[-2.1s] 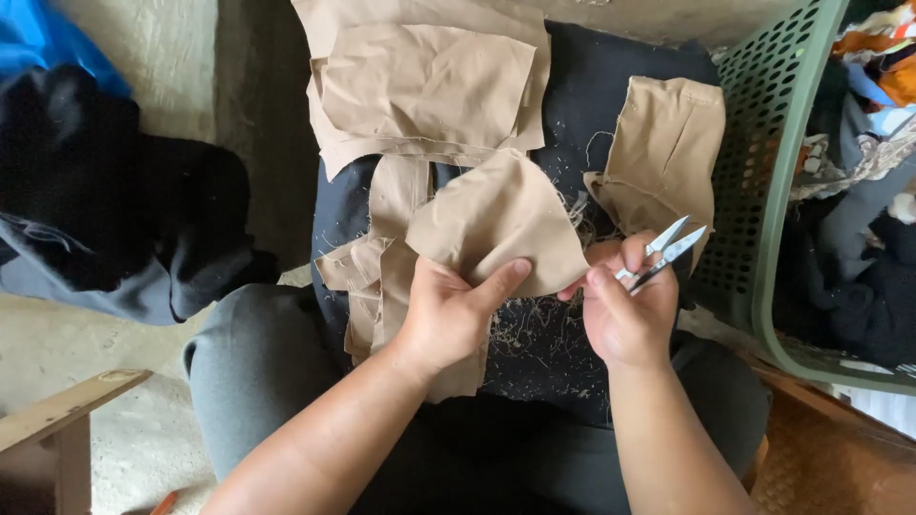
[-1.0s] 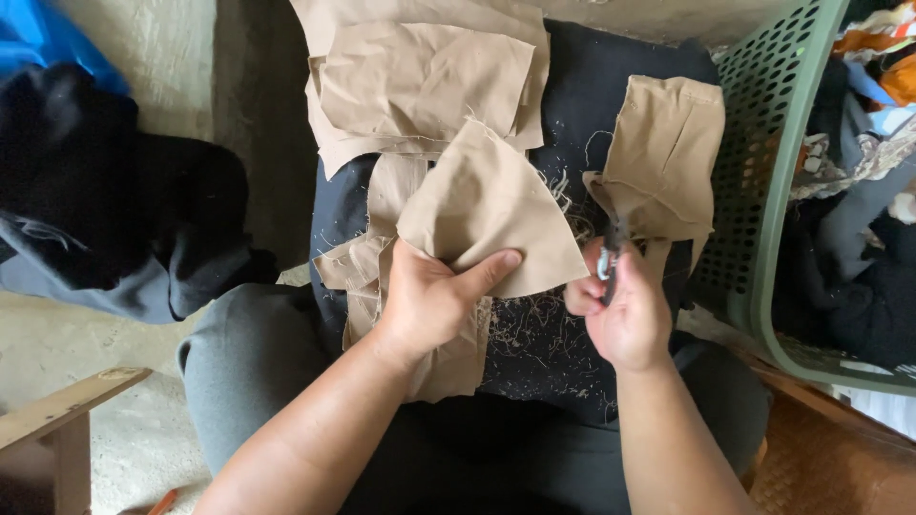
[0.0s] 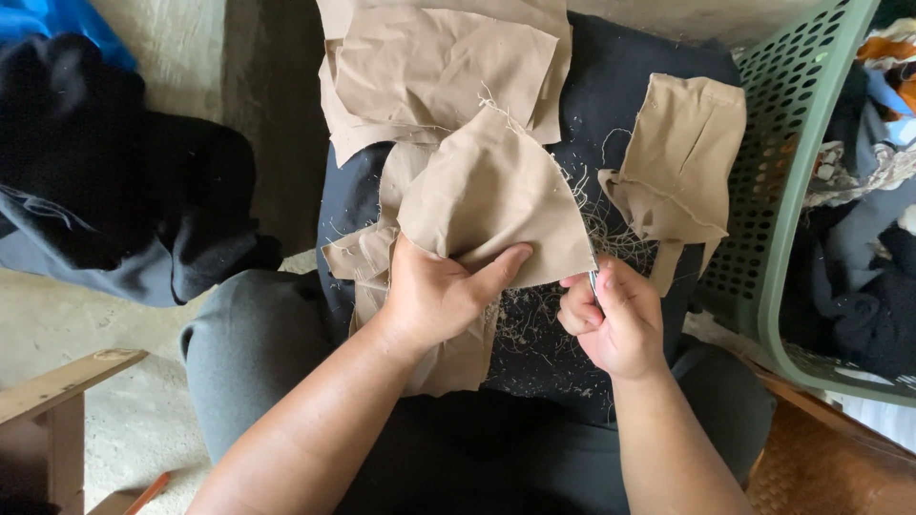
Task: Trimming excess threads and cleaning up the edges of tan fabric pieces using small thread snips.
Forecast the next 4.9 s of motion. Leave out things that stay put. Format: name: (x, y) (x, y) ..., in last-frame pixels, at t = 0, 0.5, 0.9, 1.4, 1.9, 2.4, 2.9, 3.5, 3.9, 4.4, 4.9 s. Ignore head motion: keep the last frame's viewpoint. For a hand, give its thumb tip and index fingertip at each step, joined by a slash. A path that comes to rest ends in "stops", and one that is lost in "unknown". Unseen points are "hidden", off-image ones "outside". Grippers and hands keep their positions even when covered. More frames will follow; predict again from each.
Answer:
tan fabric piece: (494, 202) (495, 202) (494, 202) (501, 211) (507, 216) (508, 217) (512, 220) (516, 228) (516, 228) (527, 237) (549, 260)
metal thread snips: (594, 280) (593, 279) (593, 273) (600, 264) (601, 264) (601, 263) (602, 264) (603, 262) (604, 263) (618, 258) (656, 262)
left hand: (414, 211)/(400, 178) (410, 238)/(398, 206) (508, 242)/(487, 182) (523, 251)/(505, 187) (521, 261)/(500, 190) (519, 262)/(498, 189) (523, 269)/(504, 198) (528, 272)/(515, 204) (528, 274)/(512, 206) (538, 288)/(530, 214) (564, 312)/(569, 249)
right hand: (605, 272)/(560, 280) (602, 273)/(563, 286) (602, 273)/(566, 288) (609, 267)/(578, 292) (608, 272)/(578, 290) (608, 270)/(588, 301) (608, 273)/(581, 289) (609, 274)/(577, 281) (608, 274)/(580, 287) (622, 273)/(597, 284) (616, 255)/(614, 258)

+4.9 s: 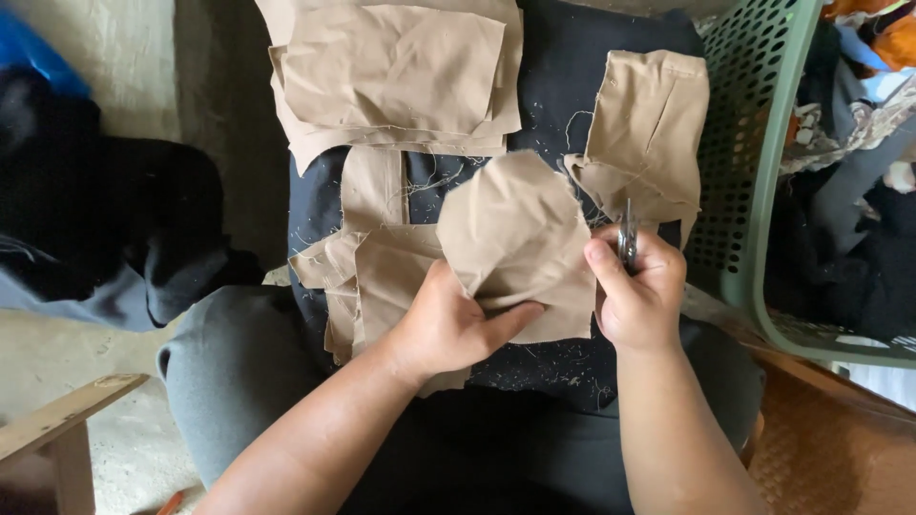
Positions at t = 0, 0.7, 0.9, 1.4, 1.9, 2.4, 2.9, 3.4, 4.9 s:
tan fabric piece: (518, 250) (503, 267) (496, 266) (490, 260) (487, 239) (457, 215) (470, 219) (483, 231) (449, 204)
metal thread snips: (628, 243) (634, 229) (601, 233) (612, 238) (608, 230) (567, 264) (617, 223) (625, 236) (560, 264)
left hand: (534, 302)/(532, 238) (480, 250)/(492, 263) (482, 238)/(498, 242) (531, 272)/(510, 240) (520, 264)/(495, 230) (501, 248)/(473, 222) (503, 256)/(485, 232) (516, 263)/(496, 230) (482, 235)/(470, 214)
right hand: (587, 240)/(586, 243) (607, 233)/(592, 240) (608, 248)/(582, 265) (577, 255)/(572, 259) (621, 233)/(570, 227) (580, 258)/(535, 259) (606, 242)/(570, 231) (588, 251)/(576, 252) (577, 263)/(538, 287)

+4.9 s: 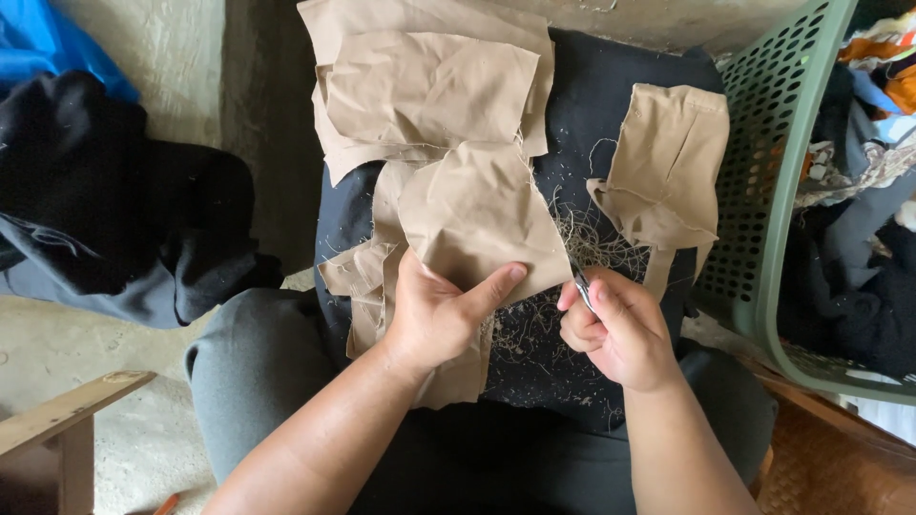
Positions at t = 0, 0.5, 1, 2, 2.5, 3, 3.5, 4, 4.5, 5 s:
tan fabric piece: (482, 222) (482, 220) (483, 221) (484, 223) (482, 232) (486, 237) (492, 238) stops
left hand: (513, 253)/(502, 232) (517, 251)/(509, 234) (521, 254)/(512, 241) (519, 261)/(504, 241) (521, 265)/(505, 243) (524, 274)/(501, 240) (530, 280)/(513, 250) (530, 278)/(517, 254) (529, 280)/(516, 253) (540, 280)/(527, 266)

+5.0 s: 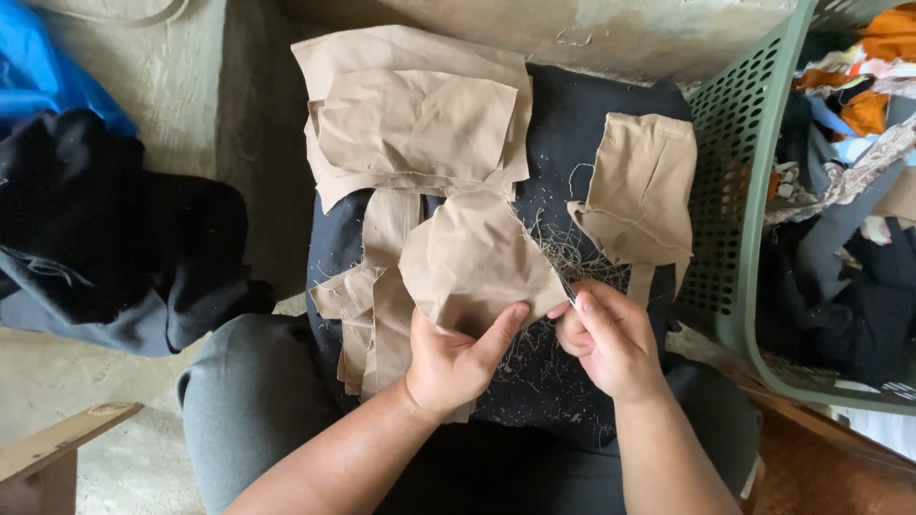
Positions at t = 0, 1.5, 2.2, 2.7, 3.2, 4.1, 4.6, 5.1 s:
tan fabric piece: (478, 265) (483, 264) (483, 263) (483, 263) (484, 264) (520, 283) (522, 297) (506, 295)
metal thread snips: (570, 293) (569, 291) (584, 287) (574, 296) (573, 296) (616, 280) (630, 280) (621, 276)
left hand: (524, 298)/(510, 284) (520, 302)/(513, 285) (516, 306)/(509, 282) (515, 301)/(511, 287) (518, 305)/(512, 295) (543, 333)/(535, 311) (526, 315)/(487, 356) (517, 305)/(528, 302)
right hand: (584, 298)/(547, 312) (585, 297)/(548, 314) (600, 296)/(564, 304) (588, 300)/(554, 314) (587, 299)/(553, 315) (586, 294)/(578, 278) (594, 295)/(591, 295) (586, 290)/(580, 287)

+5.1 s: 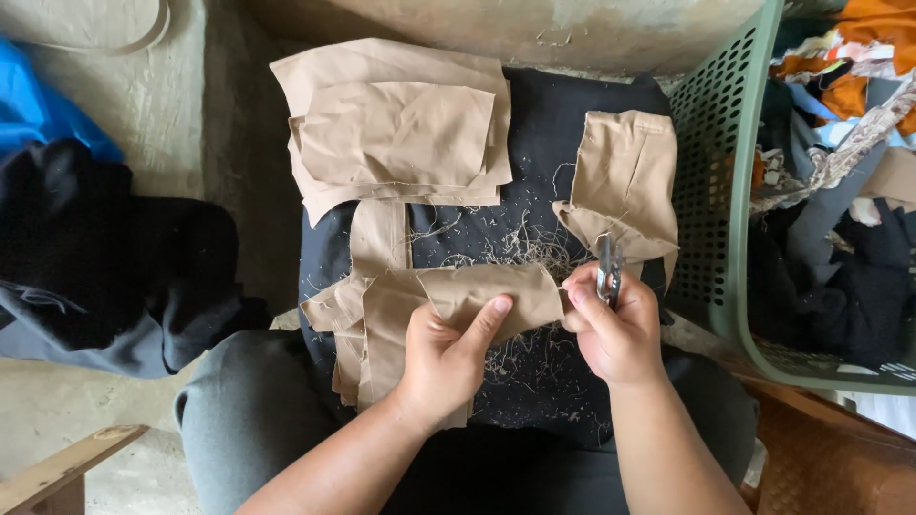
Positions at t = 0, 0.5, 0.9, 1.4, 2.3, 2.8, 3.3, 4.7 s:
tan fabric piece: (494, 298) (463, 272) (462, 269) (464, 270) (464, 274) (464, 274) (501, 269) (476, 250)
metal thread snips: (608, 272) (583, 272) (563, 276) (553, 279) (547, 280) (550, 279) (605, 273) (567, 291)
left hand: (505, 307)/(516, 303) (493, 279)/(491, 277) (496, 274)/(492, 269) (499, 277)/(499, 275) (504, 275)/(507, 277) (503, 277)/(504, 271) (515, 311)/(519, 294) (495, 298)/(495, 279)
right hand: (575, 288)/(569, 285) (598, 284)/(566, 266) (566, 287)/(550, 261) (565, 290)/(547, 280) (561, 290)/(543, 284) (564, 289)/(545, 282) (561, 290)/(567, 267) (582, 296)/(560, 276)

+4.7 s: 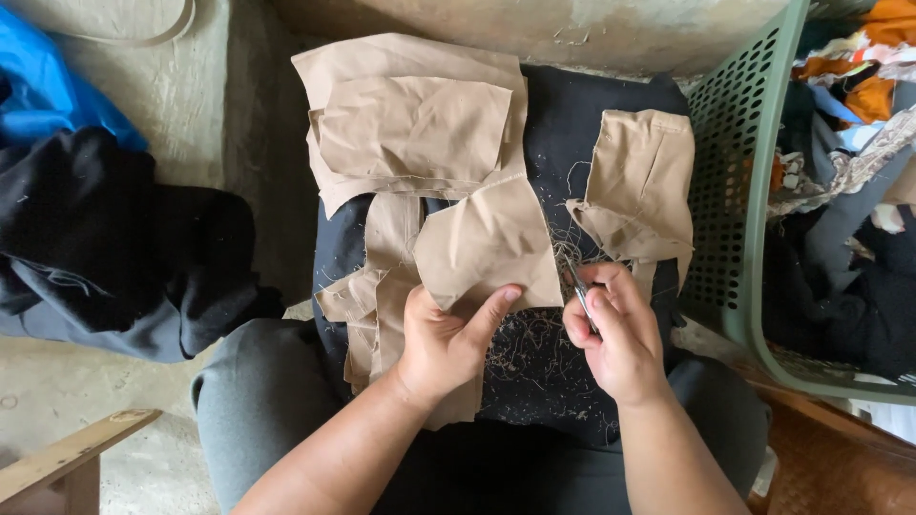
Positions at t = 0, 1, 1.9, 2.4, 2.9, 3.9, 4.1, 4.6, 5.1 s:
tan fabric piece: (491, 246) (491, 250) (498, 256) (498, 258) (498, 261) (528, 288) (535, 289) (522, 310) (507, 291)
metal thread snips: (580, 290) (571, 287) (574, 286) (574, 284) (571, 285) (618, 281) (627, 284) (635, 279) (619, 273)
left hand: (508, 294)/(508, 275) (511, 295)/(512, 283) (517, 300)/(518, 286) (519, 301)/(521, 292) (518, 301)/(519, 289) (545, 329)/(547, 310) (550, 330)/(555, 313) (518, 288)/(531, 285) (497, 282)/(511, 282)
right hand: (595, 295)/(574, 275) (579, 292)/(564, 286) (582, 290)/(566, 285) (584, 290)/(567, 287) (583, 292)/(566, 288) (594, 293)/(584, 296) (593, 295)/(593, 299) (600, 287)/(589, 286) (593, 288)/(577, 281)

